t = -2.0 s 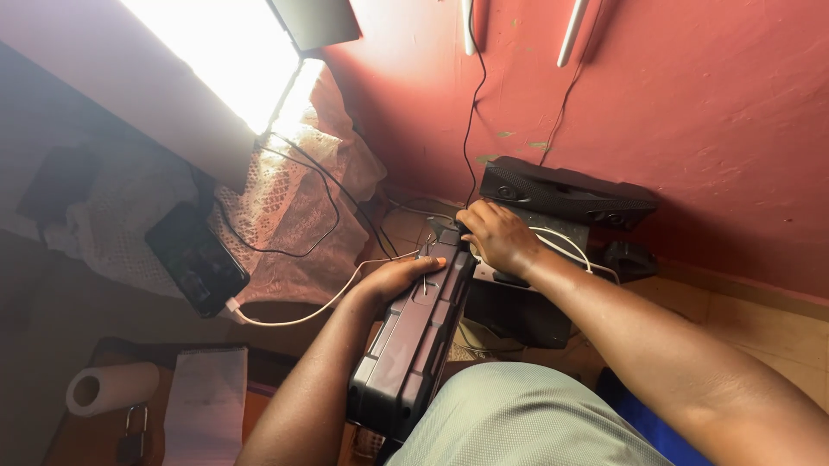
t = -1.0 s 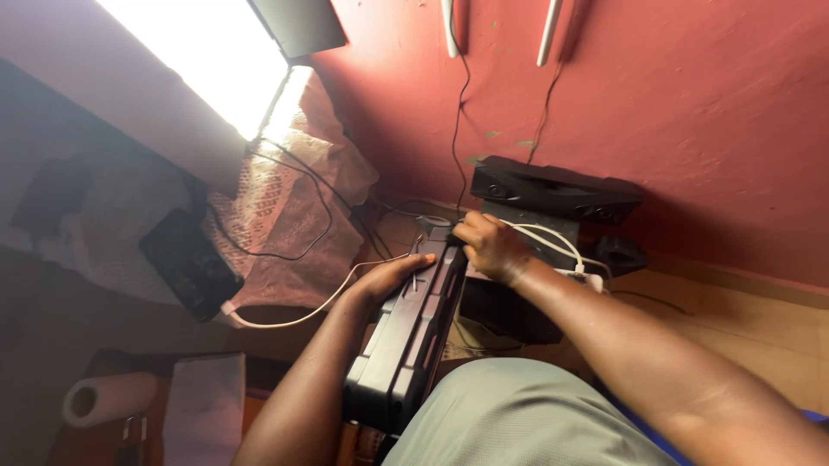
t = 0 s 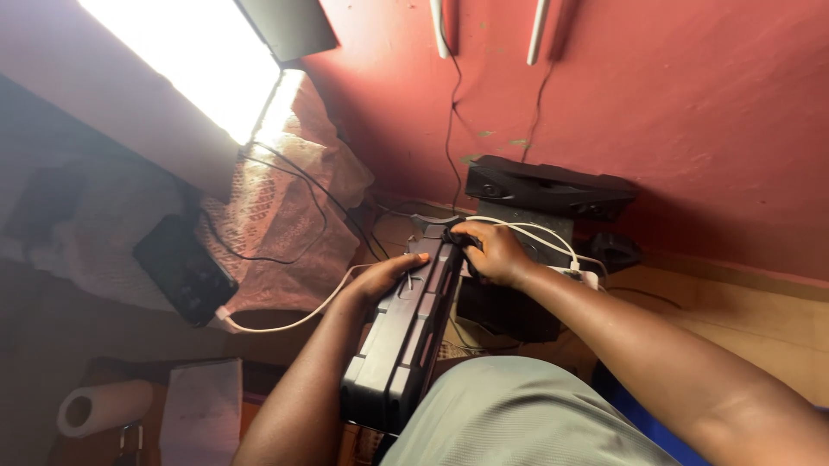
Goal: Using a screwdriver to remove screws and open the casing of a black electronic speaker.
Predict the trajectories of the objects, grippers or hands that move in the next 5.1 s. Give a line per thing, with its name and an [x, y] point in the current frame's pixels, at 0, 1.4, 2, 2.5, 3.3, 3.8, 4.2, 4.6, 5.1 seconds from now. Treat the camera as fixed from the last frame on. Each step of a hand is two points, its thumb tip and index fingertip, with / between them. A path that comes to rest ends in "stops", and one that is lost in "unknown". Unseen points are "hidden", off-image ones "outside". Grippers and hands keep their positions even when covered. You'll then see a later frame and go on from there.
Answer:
black speaker: [403, 326] [404, 325] [405, 333] [406, 340] [411, 339] [413, 341] stops
small dark cloth: [460, 239] [458, 230] [433, 244] [447, 236] [447, 198] [449, 214] [451, 225] [453, 235] [457, 236]
left hand: [425, 255]/[436, 270] [424, 254]/[437, 265] [434, 260]/[440, 271] [452, 275]/[440, 276] [452, 275]/[437, 281] [455, 279]/[444, 279] [461, 281]/[456, 258] [457, 279]/[451, 276] [463, 280]/[455, 275]
right hand: [467, 248]/[455, 229] [472, 236]/[460, 226] [451, 245]/[439, 239] [453, 243]/[452, 237] [455, 198]/[456, 192] [460, 254]/[452, 251] [464, 255]/[458, 254] [483, 252]/[449, 248] [489, 251]/[456, 249]

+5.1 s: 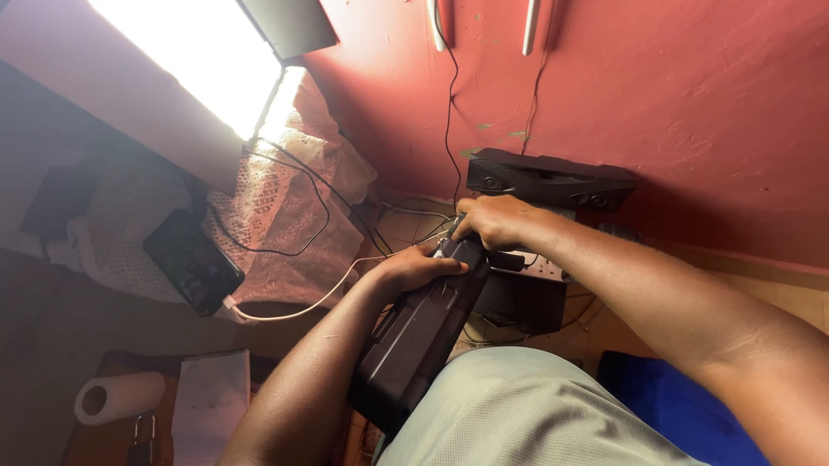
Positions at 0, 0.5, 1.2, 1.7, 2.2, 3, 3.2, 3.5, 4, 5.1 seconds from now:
small dark cloth: [457, 227] [462, 223] [451, 187] [452, 220] [458, 223] [456, 209] [453, 215] [453, 212] [455, 215] [474, 204]
left hand: [463, 269]/[455, 265] [463, 266]/[456, 266] [451, 260]/[444, 263] [445, 259]/[438, 266] [447, 258]/[439, 265] [456, 259]/[448, 266] [451, 261]/[440, 267] [452, 258]/[445, 268] [453, 261]/[445, 269] [450, 251]/[447, 261]
right hand: [489, 241]/[457, 240] [497, 233]/[462, 232] [487, 201]/[456, 181] [465, 242]/[460, 221] [465, 228]/[472, 218] [462, 216]/[462, 212] [462, 234]/[458, 228] [467, 231]/[454, 223] [465, 232]/[460, 227] [479, 231]/[476, 217]

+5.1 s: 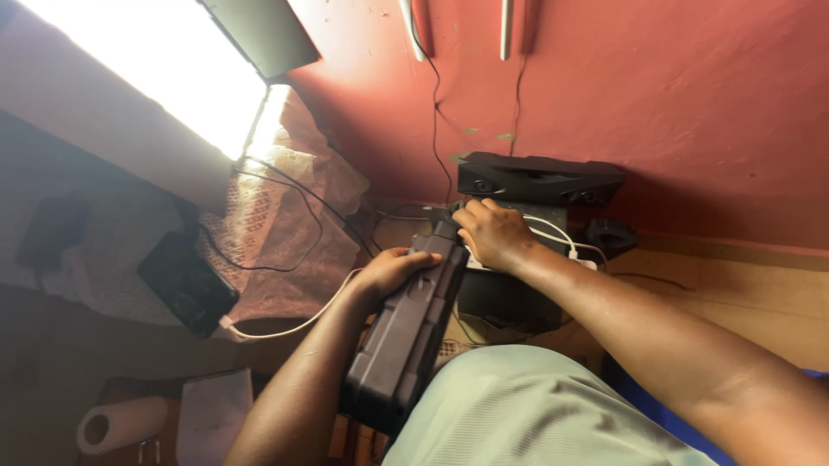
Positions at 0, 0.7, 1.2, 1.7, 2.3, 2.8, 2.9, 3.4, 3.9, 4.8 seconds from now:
small dark cloth: [456, 210] [479, 208] [472, 211] [468, 208] [445, 209] [461, 212] [449, 213] [468, 218] [464, 209] [445, 197]
left hand: [435, 258]/[434, 268] [427, 253]/[434, 264] [423, 255]/[435, 266] [420, 243]/[433, 272] [412, 246]/[435, 270] [421, 251]/[445, 266] [419, 250]/[444, 264] [423, 252]/[445, 271] [408, 251]/[431, 266] [409, 252]/[441, 264]
right hand: [463, 236]/[459, 222] [474, 209]/[480, 207] [457, 216]/[467, 218] [456, 213]/[467, 213] [464, 227]/[442, 222] [488, 230]/[465, 230] [465, 236]/[443, 224] [495, 230]/[470, 230] [487, 212]/[466, 203] [465, 219]/[435, 203]

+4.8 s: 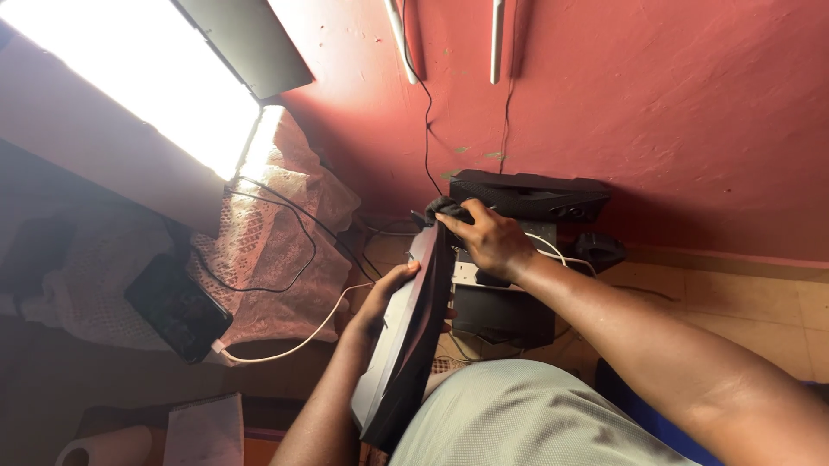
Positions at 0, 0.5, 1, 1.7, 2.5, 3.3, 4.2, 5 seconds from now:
small dark cloth: [447, 210] [452, 208] [448, 212] [450, 222] [438, 214] [434, 212] [473, 197] [446, 216]
left hand: [413, 265]/[444, 277] [414, 265]/[452, 278] [407, 263]/[452, 277] [404, 264]/[452, 275] [389, 264]/[439, 270] [402, 265]/[446, 280] [416, 263]/[454, 278] [401, 262]/[445, 272]
right hand: [467, 231]/[438, 215] [464, 230]/[448, 218] [462, 237]/[451, 228] [471, 239]/[464, 238] [440, 236]/[440, 232] [444, 227]/[429, 218] [476, 197]/[491, 207] [449, 236]/[449, 232]

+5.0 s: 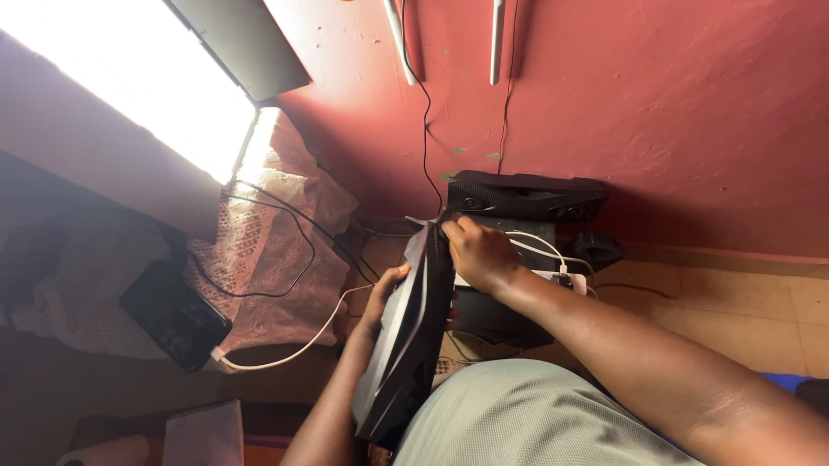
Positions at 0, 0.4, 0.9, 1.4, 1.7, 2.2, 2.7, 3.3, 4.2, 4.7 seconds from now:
black speaker: [407, 334] [409, 336] [410, 336] [412, 337] [412, 340] [413, 342] [390, 352] [401, 360] [394, 356] [396, 355]
small dark cloth: [448, 220] [450, 220] [458, 218] [461, 223] [460, 221] [452, 220] [434, 227] [416, 222] [432, 271] [439, 271]
left hand: [404, 266]/[447, 276] [402, 266]/[450, 272] [403, 268]/[452, 275] [407, 270]/[454, 281] [406, 274]/[454, 283] [405, 272]/[423, 282] [410, 252]/[435, 271] [395, 257]/[425, 269] stops
right hand: [452, 240]/[452, 235] [452, 216]/[456, 211] [449, 215]/[460, 209] [448, 223]/[460, 214] [449, 222]/[456, 212] [449, 226]/[448, 216] [431, 235]/[429, 225] [417, 218]/[412, 214] [419, 279]/[418, 274] [428, 280]/[430, 273]

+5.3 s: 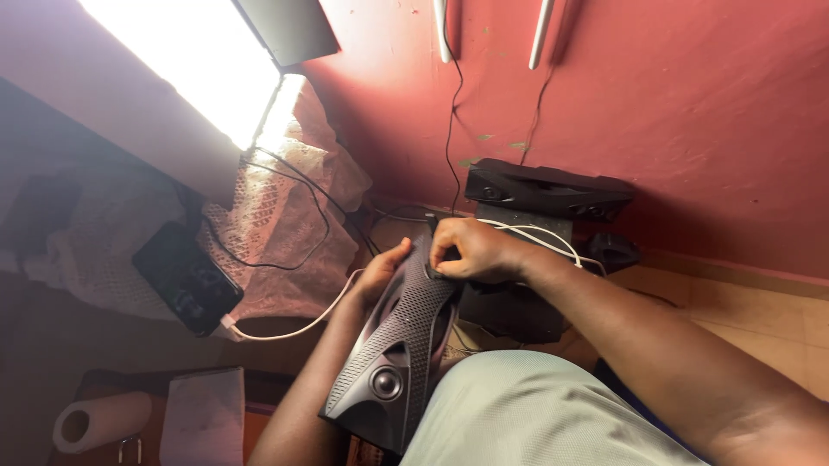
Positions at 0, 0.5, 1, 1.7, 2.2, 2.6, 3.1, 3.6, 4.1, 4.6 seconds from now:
small dark cloth: [449, 255] [449, 245] [441, 247] [446, 242] [458, 246] [446, 235] [441, 243] [445, 241] [442, 247] [460, 257]
right hand: [443, 271]/[440, 267] [437, 258]/[438, 251] [425, 258]/[429, 251] [431, 253]/[433, 245] [445, 254]/[448, 249] [434, 242]/[436, 237] [429, 245]/[430, 241] [437, 242]/[438, 240] [433, 255]/[429, 250] [448, 270]/[451, 265]

